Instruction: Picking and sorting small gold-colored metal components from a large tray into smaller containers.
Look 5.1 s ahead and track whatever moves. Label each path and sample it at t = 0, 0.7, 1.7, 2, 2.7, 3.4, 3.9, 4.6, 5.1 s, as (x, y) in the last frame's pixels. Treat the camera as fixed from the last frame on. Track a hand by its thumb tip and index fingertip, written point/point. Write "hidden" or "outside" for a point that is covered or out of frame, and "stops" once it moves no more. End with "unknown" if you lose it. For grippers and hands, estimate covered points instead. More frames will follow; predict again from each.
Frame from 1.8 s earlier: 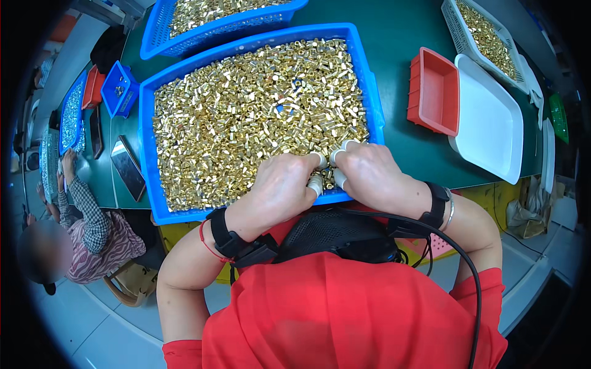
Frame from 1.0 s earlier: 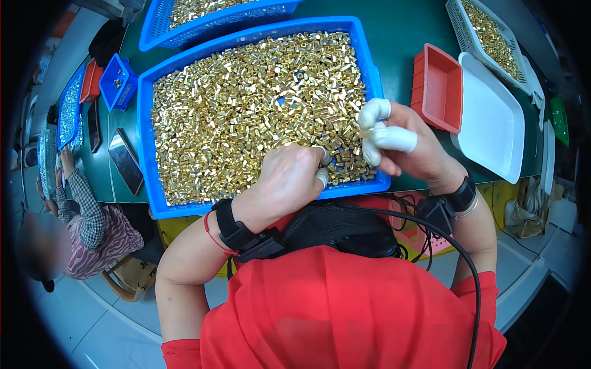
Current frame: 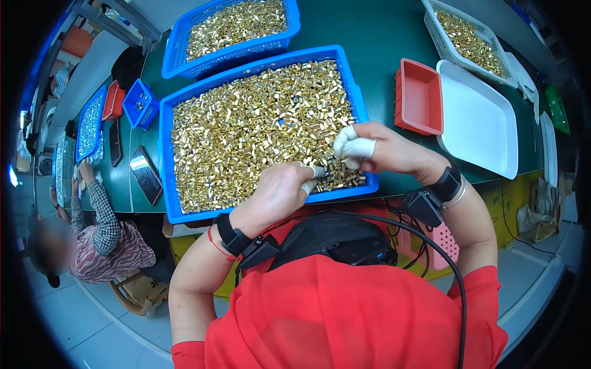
left hand: (310, 183)/(313, 176) (310, 183)/(309, 180) (320, 197)/(324, 194) (273, 163)/(283, 159) (210, 159)/(215, 153) (215, 186)/(214, 176) (170, 187)/(172, 193) (239, 131)/(236, 124) (301, 135)/(297, 128)
right hand: (341, 159)/(340, 161) (337, 177)/(335, 173) (338, 141)/(338, 147) (340, 147)/(339, 153) (335, 152)/(336, 156) (343, 135)/(348, 131) (366, 128)/(380, 123) (362, 144)/(374, 139) (323, 141)/(325, 134)

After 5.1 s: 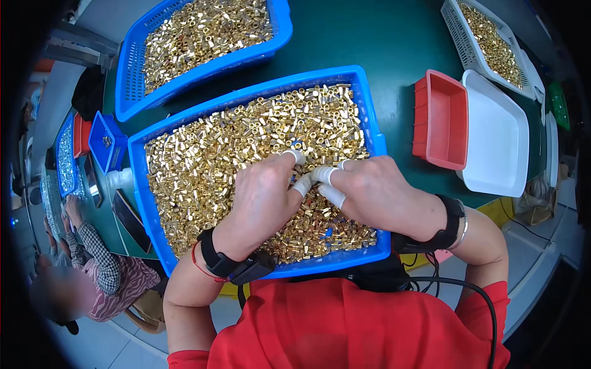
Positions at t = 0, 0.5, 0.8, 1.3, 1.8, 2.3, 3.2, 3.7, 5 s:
left hand: (303, 178)/(297, 168) (297, 170)/(299, 158) (296, 175)/(300, 163) (293, 172)/(297, 162) (305, 173)/(307, 163) (304, 174)/(305, 169) (275, 159)/(288, 154) (303, 179)/(299, 175) (272, 162)/(277, 164)
right hand: (331, 190)/(333, 178) (329, 179)/(324, 164) (326, 176)/(322, 164) (321, 174)/(327, 164) (342, 171)/(345, 167) (342, 174)/(345, 170) (341, 173)/(347, 168) (349, 166)/(346, 162) (340, 168)/(333, 164)

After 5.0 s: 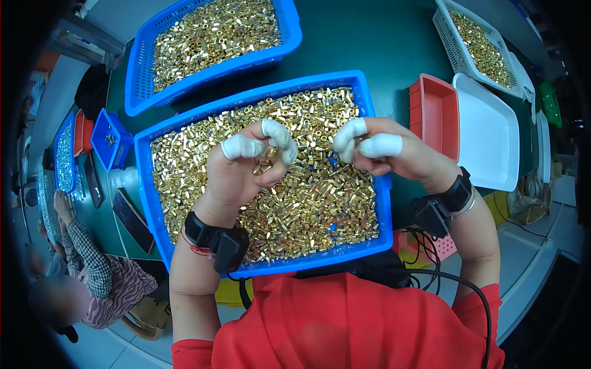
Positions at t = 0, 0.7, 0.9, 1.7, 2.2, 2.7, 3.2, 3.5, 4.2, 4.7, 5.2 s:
handful of small gold components: (264, 164) hidden hidden hidden (272, 190) (258, 186) (243, 182) (256, 177) hidden hidden hidden
handful of small gold components: hidden hidden (365, 144) (344, 152) (328, 158) (317, 194) (367, 164) (366, 171) hidden hidden hidden
left hand: (282, 153)/(287, 155) (292, 147)/(291, 140) (286, 147)/(285, 148) (290, 144)/(287, 144) (285, 174)/(295, 154) (313, 201)/(315, 182) (245, 154)/(259, 161) (258, 150)/(273, 158) (289, 152)/(311, 151) (198, 42)/(208, 39) (264, 310)/(266, 305)
right hand: (343, 161)/(337, 158) (325, 159)/(328, 158) (317, 145)/(319, 151) (311, 133)/(315, 134) (331, 148)/(340, 160) (324, 191)/(305, 181) (374, 159)/(355, 165) (365, 150)/(356, 163) (285, 220)/(283, 208) (365, 260)/(361, 253) (372, 263)/(367, 253)

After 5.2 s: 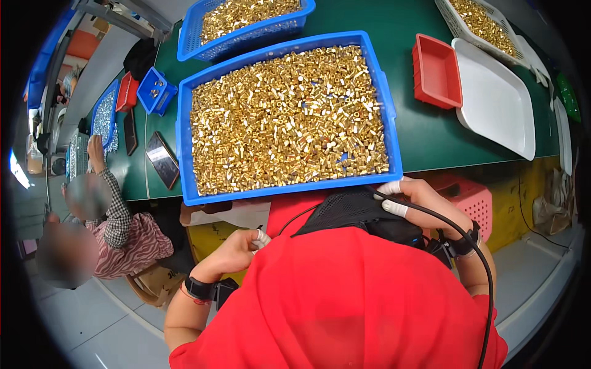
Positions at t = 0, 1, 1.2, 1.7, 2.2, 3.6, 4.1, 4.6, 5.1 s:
left hand: (270, 253)/(274, 249) (270, 268)/(274, 260) (273, 263)/(278, 253) (306, 217)/(304, 209) (276, 263)/(282, 258) (291, 219)/(292, 211) (289, 102)/(287, 97) (302, 97)/(307, 91) (313, 94)/(315, 88)
right hand: (386, 206)/(382, 199) (379, 195)/(367, 180) (383, 195)/(372, 183) (408, 211)/(399, 204) (387, 201)/(375, 194) (421, 228)/(417, 224) (345, 90)/(342, 85) (328, 96)/(329, 89) (335, 81)/(336, 76)

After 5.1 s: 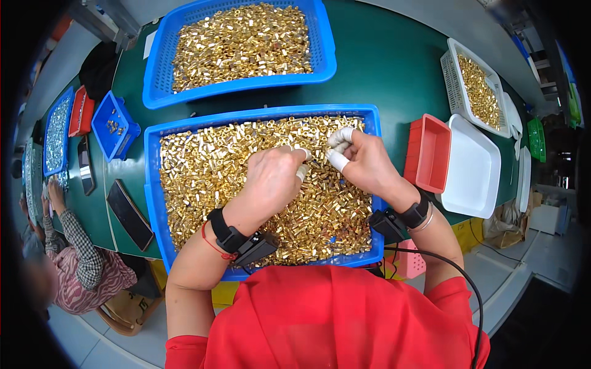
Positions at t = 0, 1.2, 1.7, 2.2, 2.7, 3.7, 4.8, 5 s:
handful of small gold components: hidden hidden hidden hidden (264, 174) hidden hidden (228, 166)
left hand: (303, 167)/(306, 159) (290, 172)/(291, 166) (290, 170)/(289, 169) (293, 164)/(290, 164) (273, 167)/(279, 159) (269, 158)/(271, 156) (281, 156)/(283, 151) (267, 152)/(269, 145)
right hand: (329, 155)/(330, 148) (318, 163)/(318, 163) (316, 167)/(320, 164) (324, 171)/(323, 172) (316, 182)/(315, 176) (310, 181)/(305, 174) (320, 160)/(319, 160) (345, 144)/(338, 151)

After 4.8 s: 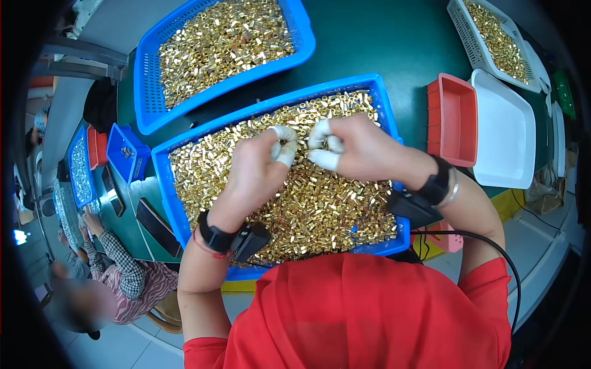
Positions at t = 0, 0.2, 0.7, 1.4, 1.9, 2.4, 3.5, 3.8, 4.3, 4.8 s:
handful of small gold components: hidden (229, 172) hidden hidden (245, 183) hidden hidden (256, 179) hidden hidden
left hand: (283, 149)/(285, 143) (265, 149)/(268, 141) (276, 146)/(273, 135) (275, 147)/(272, 142) (218, 165)/(233, 178) (277, 164)/(277, 150) (274, 165)/(271, 159) (261, 163)/(265, 164) (281, 191)/(279, 188) (242, 188)/(246, 190)
right hand: (325, 147)/(326, 147) (345, 128)/(340, 136) (302, 137)/(304, 130) (293, 139)/(293, 132) (296, 146)/(292, 150) (304, 160)/(305, 150) (291, 162)/(295, 152) (274, 175)/(280, 163) (304, 177)/(308, 173) (326, 161)/(324, 160)

